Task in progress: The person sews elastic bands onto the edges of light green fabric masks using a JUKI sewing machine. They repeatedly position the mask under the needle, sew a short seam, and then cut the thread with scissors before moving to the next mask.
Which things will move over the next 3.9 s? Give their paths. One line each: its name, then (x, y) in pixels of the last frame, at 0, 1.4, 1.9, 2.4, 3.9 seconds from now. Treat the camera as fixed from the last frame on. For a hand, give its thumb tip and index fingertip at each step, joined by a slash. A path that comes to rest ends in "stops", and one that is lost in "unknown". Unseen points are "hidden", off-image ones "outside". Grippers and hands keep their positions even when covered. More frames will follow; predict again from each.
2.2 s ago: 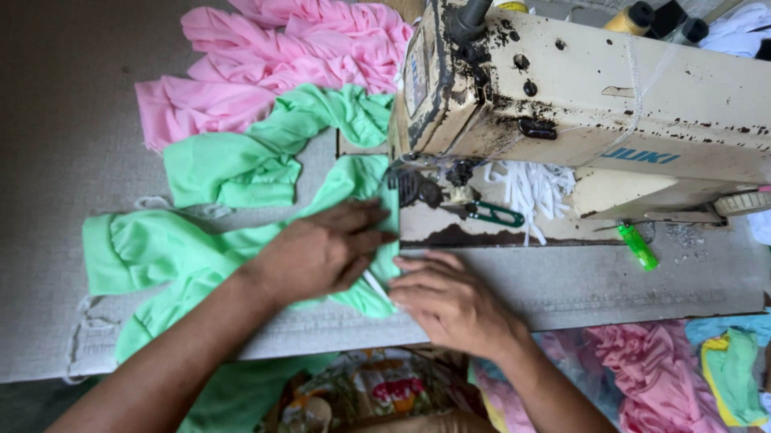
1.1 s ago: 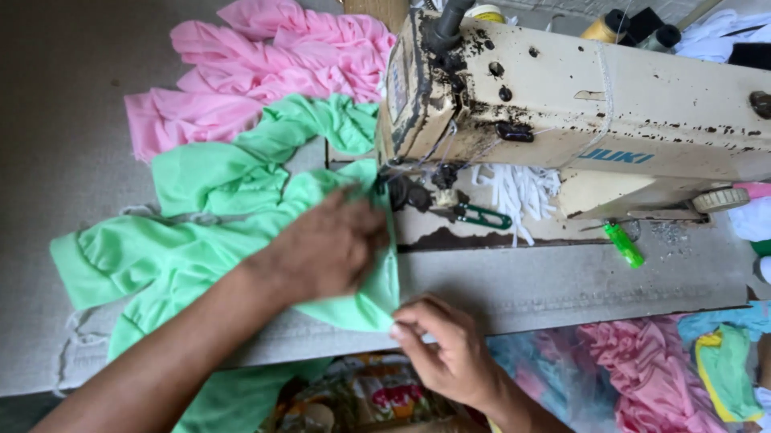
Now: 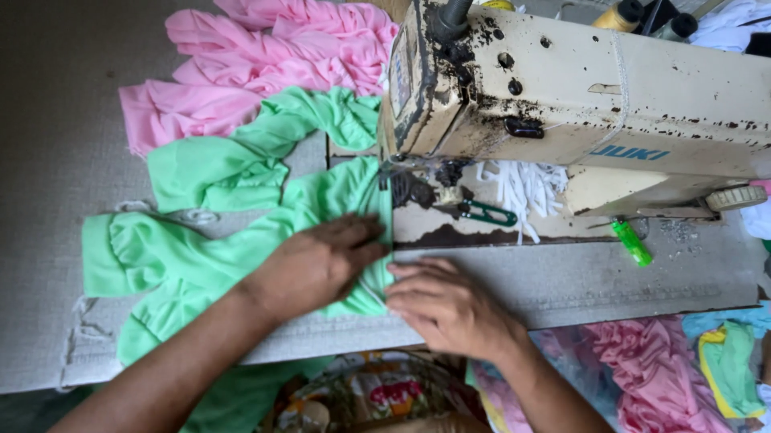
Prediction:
light green fabric garment: (241, 255) (277, 266) (249, 261) (233, 226) (253, 215)
left hand: (362, 263)/(393, 250) (377, 358)/(407, 340) (374, 281)/(396, 259) (348, 213)/(354, 202) (360, 271)/(363, 266)
right hand: (395, 312)/(386, 304) (411, 333)/(396, 312) (391, 332)/(384, 327) (395, 221)/(382, 217) (392, 264)/(380, 258)

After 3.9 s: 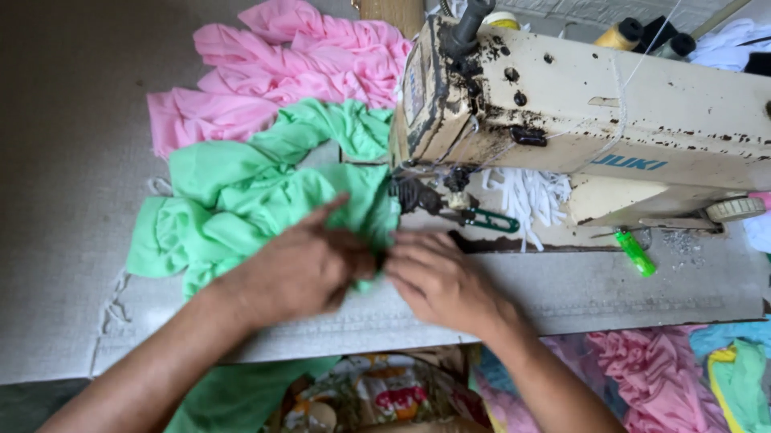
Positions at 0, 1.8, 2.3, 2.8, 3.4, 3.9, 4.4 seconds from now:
light green fabric garment: (259, 223) (253, 201) stops
light green fabric garment: hidden (299, 362) (309, 368) (293, 359) outside (414, 293) (397, 284)
left hand: (360, 279)/(364, 274) (314, 332)/(296, 312) (314, 343)/(294, 333) (257, 366)/(263, 356) outside (389, 230)/(394, 219) (382, 183)/(388, 172)
right hand: (392, 273)/(380, 267) outside (312, 359)/(317, 345) (320, 331)/(330, 331) outside (431, 221)/(439, 217) (441, 187)/(457, 198)

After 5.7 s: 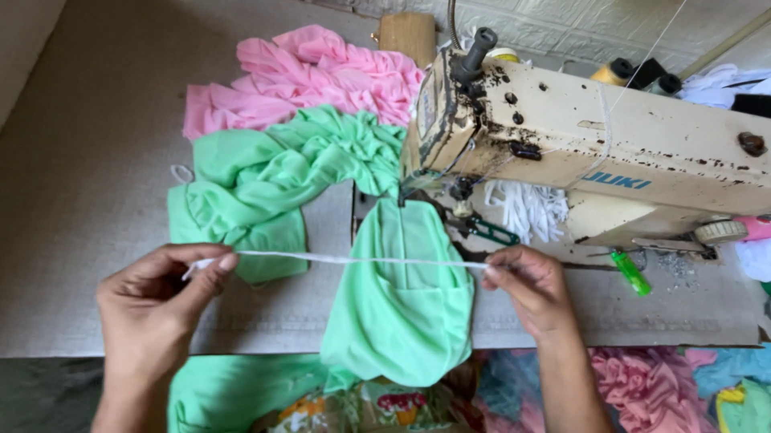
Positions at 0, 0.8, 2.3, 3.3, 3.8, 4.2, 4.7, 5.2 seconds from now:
light green fabric garment: (400, 295) (400, 295) (405, 301) (400, 295) (399, 292) (407, 299) (397, 299) (357, 288)
white elastic band: (349, 260) (391, 338) (403, 275) (402, 252) (406, 246) (416, 239) (428, 230) (387, 237)
dark green thread snips: (493, 232) (493, 232) (493, 232) (493, 232) (493, 232) (493, 232) (493, 232) (479, 216)
left hand: (231, 263)/(223, 255) (384, 297)/(395, 263) (392, 222)/(388, 210) (383, 209)/(390, 210) (389, 205)/(391, 207) (432, 234)/(416, 186) (412, 234)/(419, 197) (394, 216)/(399, 214)
right hand: (491, 274)/(490, 261) (396, 306)/(394, 291) (408, 229)/(415, 220) (433, 228)/(412, 220) (433, 219)/(417, 203) (642, 235)/(649, 231) (544, 235)/(549, 231) (476, 208)/(473, 201)

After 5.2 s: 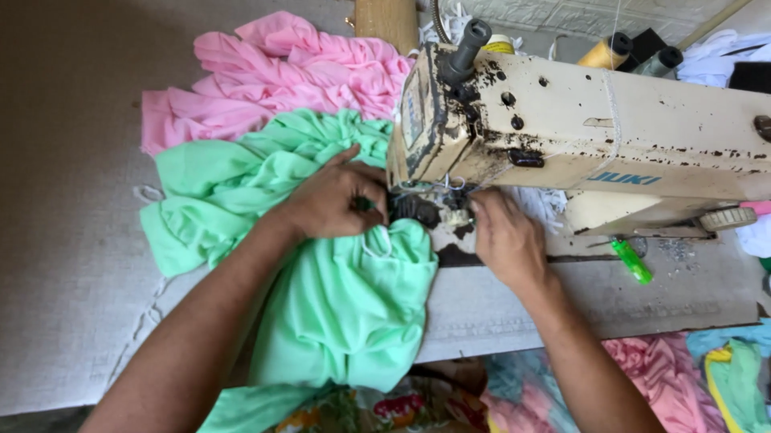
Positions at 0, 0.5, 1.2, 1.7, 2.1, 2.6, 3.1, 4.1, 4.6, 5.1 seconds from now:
light green fabric garment: (349, 301) (355, 306) (316, 307) (230, 296) (257, 301) (233, 292) (220, 277) (233, 286) (257, 300) (249, 276)
white elastic band: (377, 247) (377, 252) (375, 255) (386, 274) (394, 288) hidden hidden hidden hidden (375, 314)
left hand: (383, 224)/(388, 222) (392, 232)/(404, 227) (244, 353)/(285, 332) (396, 295)/(344, 299) (377, 384)/(396, 363) (380, 296)/(381, 282) (367, 244)/(380, 229) (392, 305)/(376, 308) (384, 402)/(399, 360) (376, 287)/(389, 273)
right hand: (471, 208)/(467, 201) (423, 220)/(430, 209) (394, 335)/(400, 322) (406, 357)/(404, 360) (413, 355)/(409, 302) (394, 347)/(382, 341) (397, 275)/(383, 277) (411, 341)/(407, 346) (408, 355)/(392, 331) (397, 327)/(386, 323)

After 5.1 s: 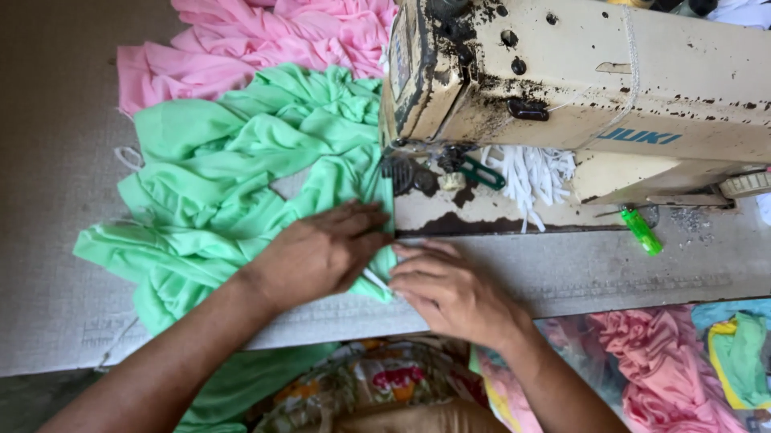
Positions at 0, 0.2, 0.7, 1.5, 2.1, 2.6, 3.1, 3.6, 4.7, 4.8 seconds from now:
light green fabric garment: (247, 241) (228, 236) (229, 231) (267, 272) (250, 261) (239, 239) (263, 262) (258, 248) (261, 260) (263, 259)
white elastic band: (376, 280) (378, 241) (348, 219) (398, 270) hidden hidden (388, 245) (404, 255) (391, 246) (390, 246)
left hand: (376, 252)/(390, 239) (370, 219)/(377, 205) (335, 229)/(347, 223) (385, 363)/(405, 334) (373, 262)/(392, 249) (354, 203)/(377, 193) (388, 403)/(376, 375) (370, 279)/(341, 282) (383, 388)/(391, 368) (394, 373)/(393, 364)
right hand: (398, 293)/(387, 289) (397, 246)/(387, 245) (388, 249)/(382, 228) (413, 314)/(414, 271) (385, 330)/(383, 322) (391, 236)/(386, 236) (411, 321)/(394, 304) (407, 305)/(401, 296) (407, 322)/(398, 304) (409, 312)/(413, 271)

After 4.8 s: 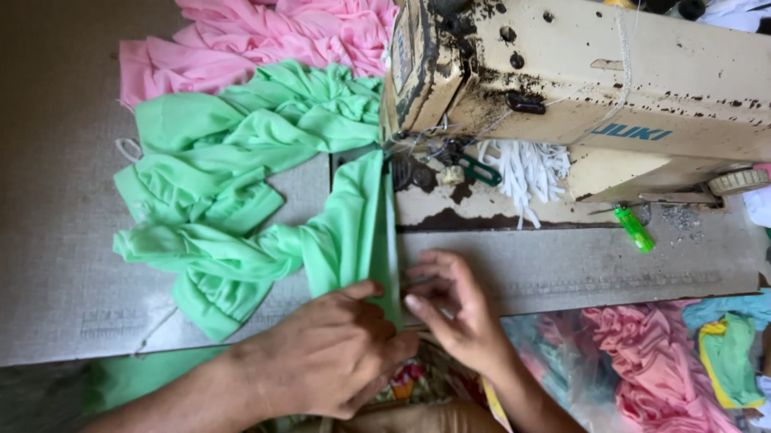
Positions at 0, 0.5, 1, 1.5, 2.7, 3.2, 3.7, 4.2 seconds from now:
light green fabric garment: (265, 253) (272, 259) (254, 250) (245, 223) (252, 227) (250, 207) (241, 177) (262, 179)
left hand: (394, 364)/(393, 356) (353, 394)/(400, 346) (380, 266)/(390, 246) (366, 205)/(375, 195) (370, 247)/(401, 227) (361, 213)/(388, 200) (330, 190)/(349, 178) (303, 341)/(303, 329)
right hand: (408, 306)/(412, 266) (400, 315)/(395, 281) (389, 324)/(382, 316) (399, 231)/(384, 231) (395, 305)/(389, 296) (395, 264)/(385, 258) (356, 290)/(336, 244) (326, 322)/(329, 301)

